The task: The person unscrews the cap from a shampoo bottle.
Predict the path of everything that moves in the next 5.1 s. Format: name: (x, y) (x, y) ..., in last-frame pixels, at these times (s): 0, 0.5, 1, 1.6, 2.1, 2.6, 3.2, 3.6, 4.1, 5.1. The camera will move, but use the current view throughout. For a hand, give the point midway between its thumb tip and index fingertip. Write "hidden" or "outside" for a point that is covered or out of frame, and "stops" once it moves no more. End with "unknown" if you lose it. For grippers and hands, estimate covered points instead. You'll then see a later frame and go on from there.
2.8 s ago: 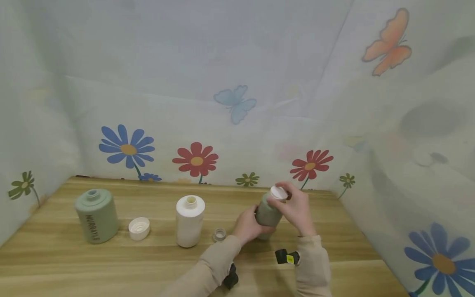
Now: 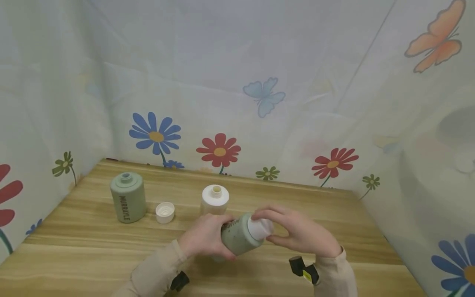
right hand: (254, 228) (254, 216) (255, 226) (255, 213) (256, 223) (254, 215) (256, 228) (255, 223) (256, 227) (256, 228)

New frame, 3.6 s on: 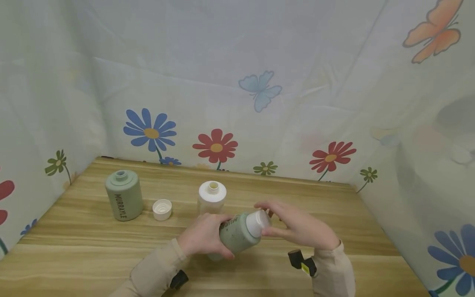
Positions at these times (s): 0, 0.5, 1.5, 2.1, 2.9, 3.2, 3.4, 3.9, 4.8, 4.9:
green shampoo bottle: (237, 233) (238, 234) (238, 235) (237, 234) (237, 235) (239, 234) (240, 234) (258, 220) (286, 212) (286, 211)
white bottle cap: (258, 223) (259, 224) (260, 227) (259, 223) (262, 224) (266, 221) (275, 217) (304, 203) (320, 205) (315, 207)
left hand: (232, 235) (231, 236) (232, 238) (231, 236) (231, 237) (232, 237) (233, 237) (254, 223) (283, 209) (283, 208)
right hand: (252, 219) (253, 223) (253, 224) (250, 221) (256, 224) (260, 222) (268, 216) (296, 203) (311, 202) (307, 204)

